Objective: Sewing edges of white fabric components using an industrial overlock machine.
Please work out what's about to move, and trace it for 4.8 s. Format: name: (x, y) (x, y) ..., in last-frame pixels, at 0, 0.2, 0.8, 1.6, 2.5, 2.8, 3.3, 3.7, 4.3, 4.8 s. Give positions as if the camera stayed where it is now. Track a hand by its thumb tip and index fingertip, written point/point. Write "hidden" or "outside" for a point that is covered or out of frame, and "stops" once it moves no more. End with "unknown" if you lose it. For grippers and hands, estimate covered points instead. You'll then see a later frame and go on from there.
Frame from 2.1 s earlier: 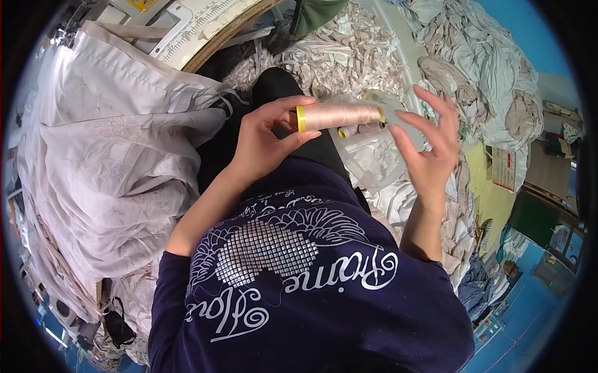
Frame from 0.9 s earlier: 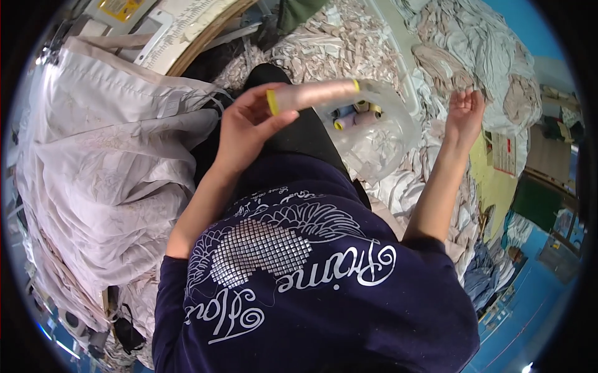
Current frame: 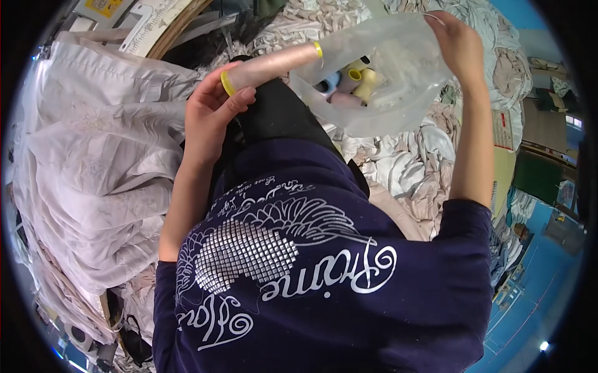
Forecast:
pale pink thread cone with yellow core: (272, 65) (270, 79) (285, 103) (279, 144) hidden hidden hidden outside (285, 23) (272, 41)
clear plastic bag of thread cones: (374, 79) (397, 58) (437, 60) (426, 95) (447, 30) (447, 26) (485, 41) (420, 31) (364, 96) (349, 101)
left hand: (249, 93)/(241, 65) (246, 104)/(237, 70) (255, 109)/(259, 81) (292, 118)/(293, 121) unknown
right hand: (427, 18)/(427, 13) (472, 24)/(472, 14) (527, 73)/(527, 61) (521, 77)/(518, 63) outside outside (489, 41)/(480, 27) (510, 66)/(502, 51) (369, 92)/(368, 84) (333, 21)/(311, 15)

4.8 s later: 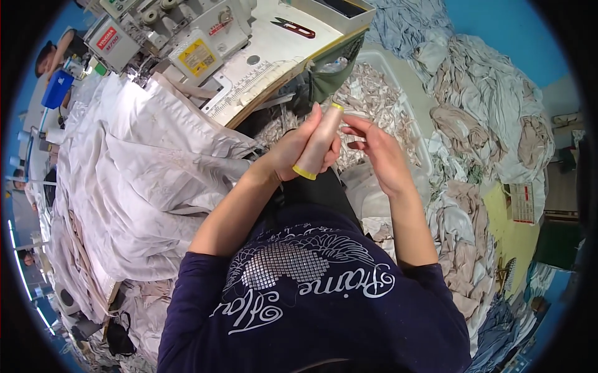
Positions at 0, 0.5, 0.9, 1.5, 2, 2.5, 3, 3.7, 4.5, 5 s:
pale pink thread cone with yellow core: (319, 141) (321, 141) (311, 137) (310, 139) (303, 141) (315, 151) (317, 167) (305, 136) (305, 137) outside
left hand: (313, 103)/(335, 150) (331, 144)/(323, 155) (320, 127)/(327, 138) (308, 120)/(326, 136) (297, 115)/(321, 138) (327, 165)/(313, 145) (318, 180)/(321, 159) (305, 145)/(305, 130) (310, 154)/(305, 131) (180, 142)/(167, 108)
right hand: (362, 130)/(349, 120) (353, 115)/(348, 109) (373, 135)/(370, 126) (359, 125)/(360, 132) (389, 126)/(386, 129) (346, 129)/(351, 128) (341, 136)/(344, 137) (343, 126)/(349, 121) (323, 143)/(321, 118) outside

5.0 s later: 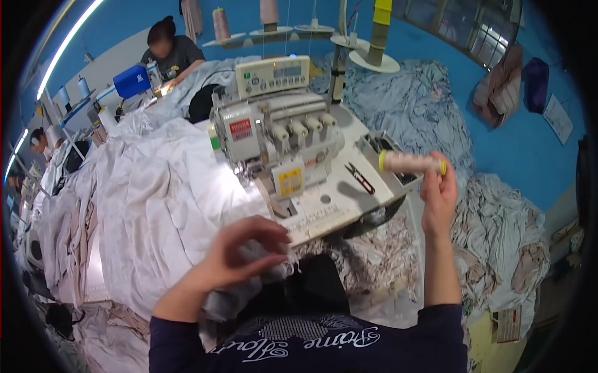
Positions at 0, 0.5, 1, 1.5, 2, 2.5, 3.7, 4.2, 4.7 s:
pale pink thread cone with yellow core: (411, 163) outside outside (311, 2) outside stops
left hand: (282, 260)/(283, 234) (196, 61)/(196, 46) (218, 9)/(220, 6) outside outside (306, 29)/(298, 33) outside (303, 20)/(296, 21) (300, 5)/(297, 9)
right hand: (430, 169)/(429, 153) outside outside (304, 19)/(315, 22) outside (343, 16)/(336, 18) outside outside (332, 3)/(332, 3)

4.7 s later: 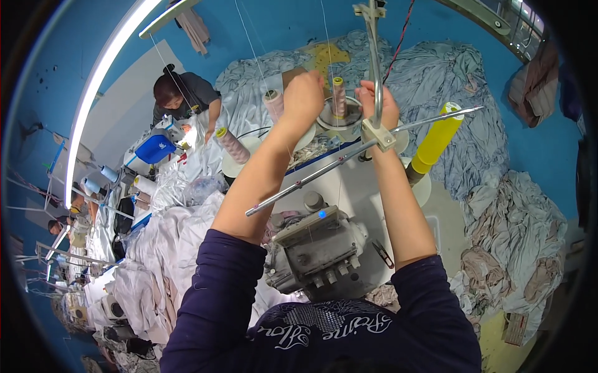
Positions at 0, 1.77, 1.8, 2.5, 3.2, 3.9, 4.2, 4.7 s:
left hand: (320, 81)/(317, 85) (305, 4)/(306, 1) (305, 4)/(304, 2) (302, 4)/(299, 4) (298, 1)/(298, 1) outside (299, 1)/(293, 4) (297, 8)/(291, 8)
right hand: (362, 90)/(363, 83) (311, 9)/(310, 11) (313, 7)/(311, 9) (315, 1)/(309, 2) (305, 2)/(301, 4) (302, 19)/(300, 21) (298, 29)/(298, 26) (304, 14)/(308, 14)

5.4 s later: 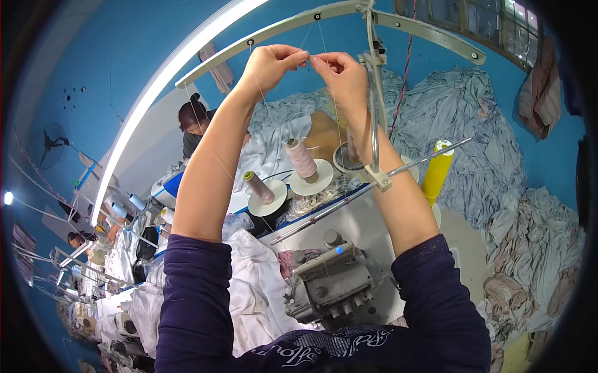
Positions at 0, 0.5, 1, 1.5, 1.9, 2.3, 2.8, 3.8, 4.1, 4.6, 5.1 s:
white satin fabric garment: (255, 294) (255, 294) (255, 294) (255, 294) (255, 294) (255, 294) (255, 294) (255, 294) (255, 294) (255, 294) (288, 332)
left hand: (305, 56)/(304, 59) (307, 59)/(308, 62) (306, 65)/(308, 63) (306, 63)/(309, 62) (305, 62)/(308, 62) (310, 66)/(312, 64) (309, 64)/(310, 62) (264, 200)/(268, 188) (223, 324)/(232, 312) outside (296, 355)/(276, 356)
right hand: (313, 60)/(316, 60) (312, 63)/(318, 65) (314, 63)/(320, 65) (335, 56)/(333, 65) (351, 65)/(348, 81) (358, 77)/(359, 95) (362, 92)/(363, 104) (370, 165)/(375, 151) (394, 249)/(393, 233) (363, 342)/(362, 338) (345, 333)/(348, 322)

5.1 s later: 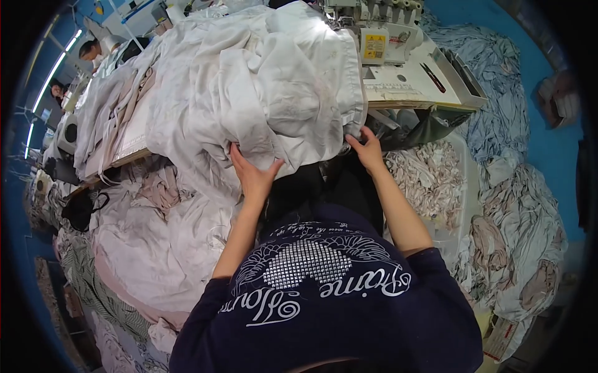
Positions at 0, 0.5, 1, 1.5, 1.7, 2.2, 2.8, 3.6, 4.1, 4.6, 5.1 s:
white satin fabric garment: (271, 93) (263, 119) (259, 114) (263, 104) (265, 97) (265, 90) (260, 86) (249, 82) (245, 77) (242, 71) (245, 47)
left hand: (267, 155)/(236, 143) (118, 125)/(123, 111) (252, 122)/(239, 102) (195, 87)/(196, 91) (207, 76)/(192, 74) (202, 72)/(191, 74) (200, 40)/(190, 43) outside/(190, 3) outside outside outside
right hand: (346, 138)/(351, 127) (369, 166)/(362, 160) (356, 121)/(363, 107) (338, 55)/(338, 61) (337, 57)/(338, 65) (338, 53)/(335, 61) (338, 54)/(339, 61) (339, 53)/(339, 61) (339, 55)/(339, 60) (339, 54)/(340, 61) (334, 50)/(337, 60)

